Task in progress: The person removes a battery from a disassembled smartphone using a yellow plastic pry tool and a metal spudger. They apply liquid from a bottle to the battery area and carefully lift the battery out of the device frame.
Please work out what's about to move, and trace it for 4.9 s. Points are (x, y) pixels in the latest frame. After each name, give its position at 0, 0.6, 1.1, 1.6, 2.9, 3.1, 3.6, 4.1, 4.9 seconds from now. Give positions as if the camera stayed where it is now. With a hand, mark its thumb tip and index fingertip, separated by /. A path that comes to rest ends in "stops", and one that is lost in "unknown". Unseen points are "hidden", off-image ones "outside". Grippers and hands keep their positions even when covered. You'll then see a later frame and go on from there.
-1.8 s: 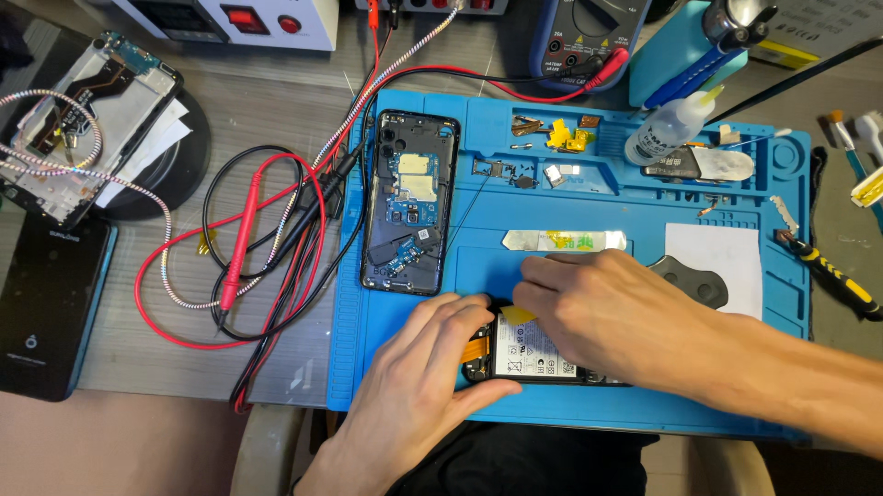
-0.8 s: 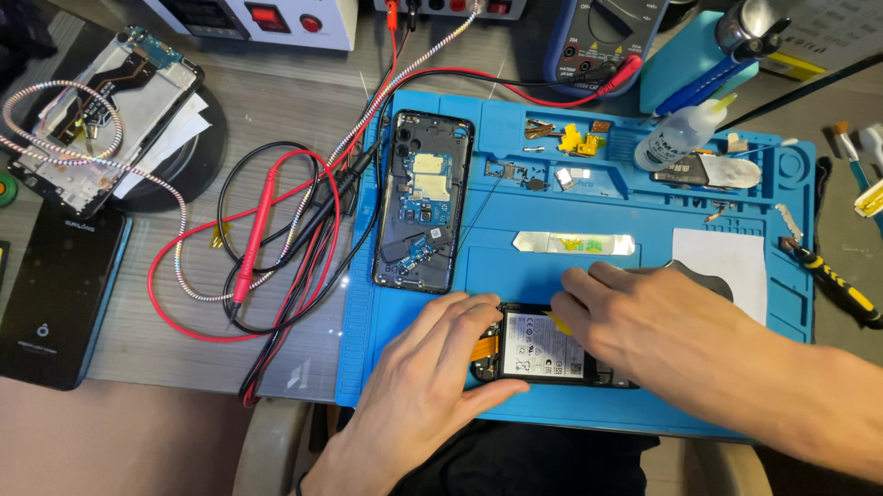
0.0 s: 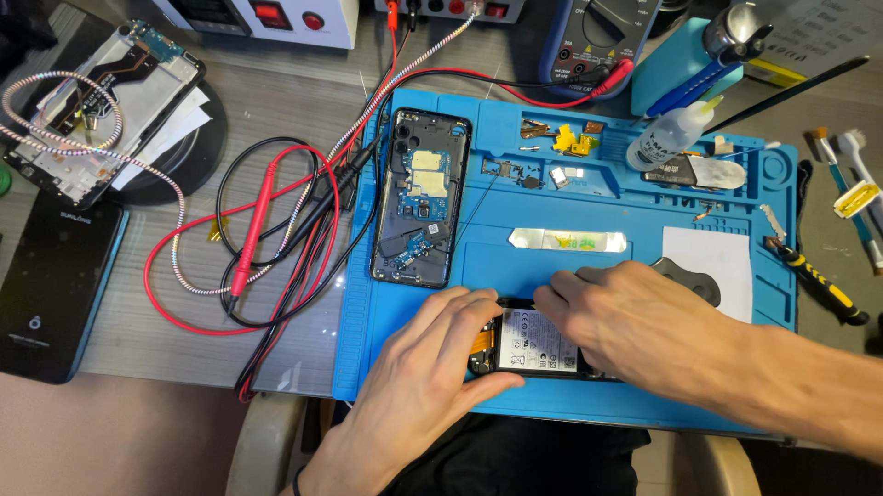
yellow plastic pry card: hidden hidden hidden hidden (521, 305) (516, 305) (526, 310) (534, 315) (540, 314)
right hand: (587, 324)/(567, 312) (553, 313)/(541, 309) (557, 304)/(551, 313) (558, 306)/(550, 305) (553, 300)/(562, 310) (542, 298)/(558, 306) (556, 318)/(552, 306) (558, 319)/(563, 312) (566, 313)/(554, 310)

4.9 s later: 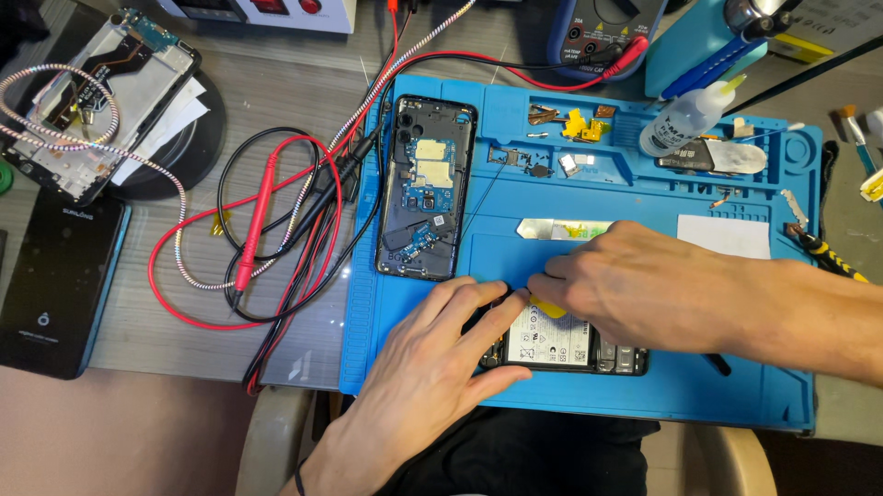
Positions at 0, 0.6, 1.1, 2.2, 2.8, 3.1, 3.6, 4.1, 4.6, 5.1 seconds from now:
yellow plastic pry card: (549, 306) (558, 304) (569, 304) (592, 299) (590, 302) (609, 276) (698, 236) (700, 233) stops
flat metal spudger with yellow-green sticker: (575, 230) (575, 230) (575, 230) (575, 230) (575, 230) (575, 230) (575, 230) (576, 228) (607, 257) (588, 299)
right hand: (576, 305)/(563, 303) (590, 303)/(573, 302) (598, 300)/(577, 303) (628, 304)/(625, 310) (621, 293)/(620, 308) (623, 291)/(610, 273) (722, 266)/(778, 182) (619, 248)/(611, 199) (592, 282)/(589, 284) (566, 308)/(568, 289)

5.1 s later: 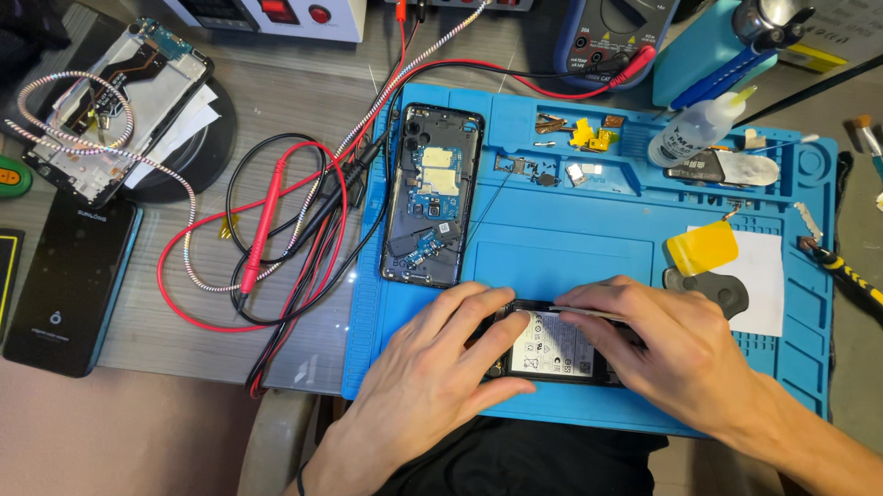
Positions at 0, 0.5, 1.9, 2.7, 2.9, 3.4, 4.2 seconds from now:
flat metal spudger with yellow-green sticker: (593, 311) (579, 341) (576, 257) (572, 255) (572, 254) (569, 250) (562, 260)
left hand: (534, 385)/(520, 323) (531, 382)/(528, 327) (527, 383)/(536, 336) (531, 384)/(540, 337) (531, 384)/(535, 335) (530, 382)/(494, 358) (532, 382)/(494, 357)
right hand: (571, 321)/(573, 302) (571, 336)/(582, 327) (562, 294)/(579, 278) (558, 290)/(593, 283) (559, 291)/(602, 284) (556, 286)/(590, 281) (548, 293)/(563, 295)

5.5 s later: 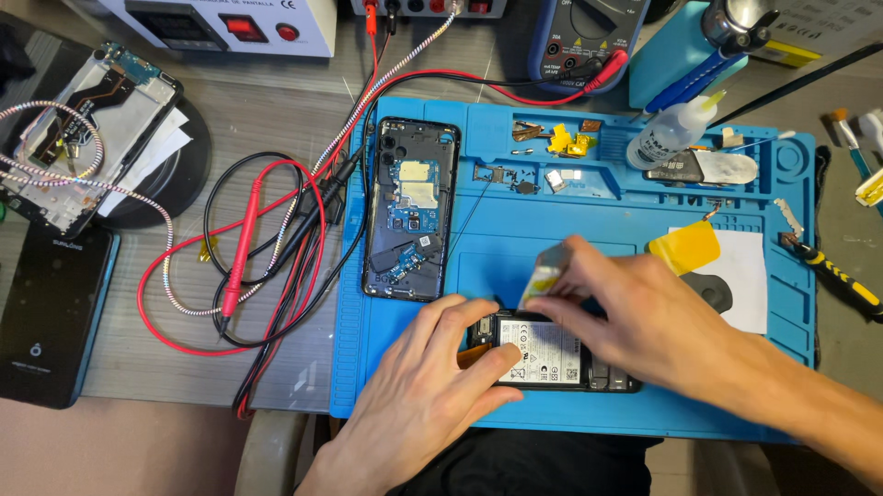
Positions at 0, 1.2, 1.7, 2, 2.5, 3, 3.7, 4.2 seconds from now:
flat metal spudger with yellow-green sticker: (544, 278) (532, 254) (566, 328) (570, 260) (567, 322) (562, 252) (573, 253) (572, 298)
left hand: (517, 391)/(507, 355) (523, 397)/(513, 307) stops
right hand: (531, 315)/(547, 278) (522, 289)/(541, 289) (580, 316)/(569, 322) (554, 293)/(562, 300) (570, 323)/(576, 313) (552, 290)/(578, 291) (563, 286)/(591, 303) (573, 314)/(604, 319)

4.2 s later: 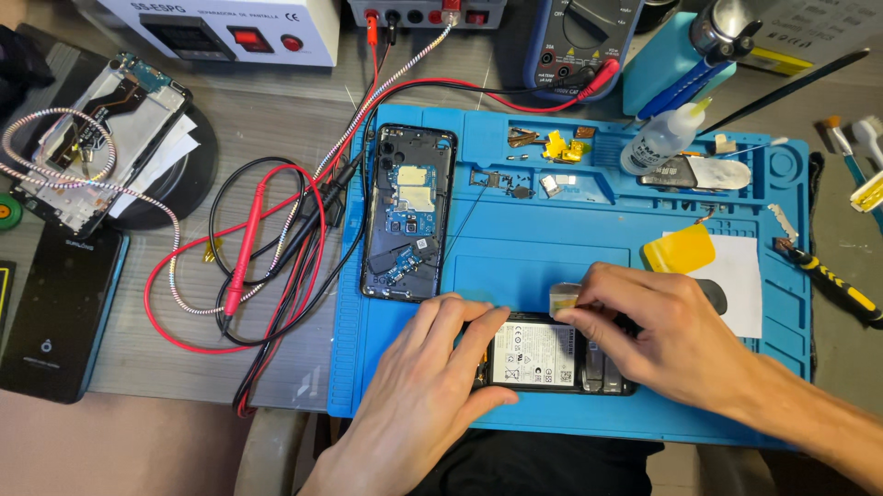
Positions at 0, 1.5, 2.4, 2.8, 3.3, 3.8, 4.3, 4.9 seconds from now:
flat metal spudger with yellow-green sticker: (564, 300) (552, 259) (563, 283) (559, 262) (546, 262) (547, 264) (609, 337) (807, 453)
phone frame with white battery and orange flex cable: (548, 354) (548, 355) (548, 354) (549, 355) (548, 355) (550, 355) (544, 351) (572, 395)
left hand: (516, 398)/(506, 313) (515, 403)/(504, 324) (517, 403)/(505, 322) (514, 402)/(512, 312) (514, 402)/(519, 319) (518, 405)/(518, 325) (512, 398)/(511, 327) (587, 416)/(567, 366)
right hand: (565, 316)/(595, 322) (543, 294)/(568, 313) (551, 315)/(584, 318) (545, 298)/(565, 319) (546, 299)/(595, 295) (538, 299)/(525, 260) (581, 323)/(562, 315) (784, 421)/(786, 421)

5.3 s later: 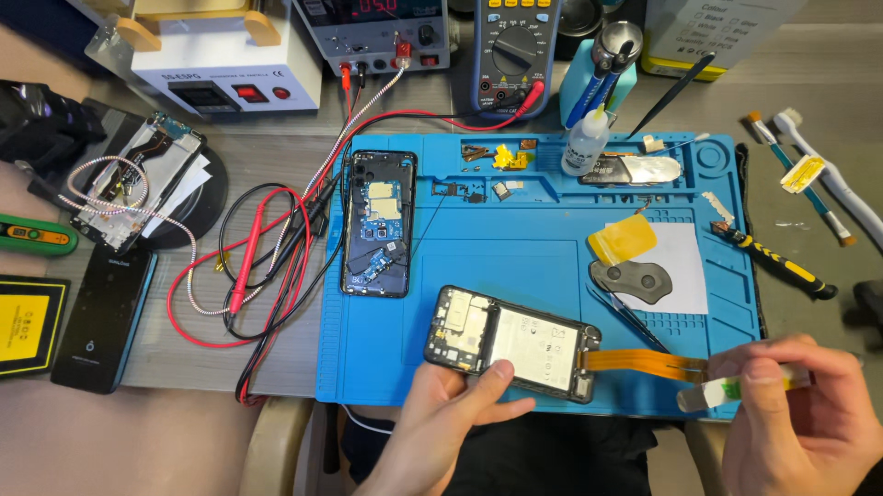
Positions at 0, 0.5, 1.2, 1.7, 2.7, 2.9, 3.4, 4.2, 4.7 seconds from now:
flat metal spudger with yellow-green sticker: (752, 387) (662, 308) (572, 277) (562, 248) (535, 265) (520, 267) (511, 247) (526, 270) (525, 229)
phone frame with white battery and orange flex cable: (512, 344) (519, 339) (514, 340) (507, 314) stops
left hand: (508, 363)/(511, 323) (476, 421)/(482, 415) (494, 374)/(481, 298) (490, 349)/(463, 288) (491, 352)/(468, 289) (490, 352)/(465, 294) (489, 353)/(461, 297) (485, 346)/(480, 312) (485, 348)/(488, 308)
right hand: (758, 359)/(769, 350) (636, 314)/(642, 289) (558, 295)/(589, 292) (555, 263)/(573, 252) (527, 282)/(536, 260) (516, 282)/(517, 260) (502, 268)/(498, 267) (518, 284)/(523, 274) (517, 248)/(541, 239)

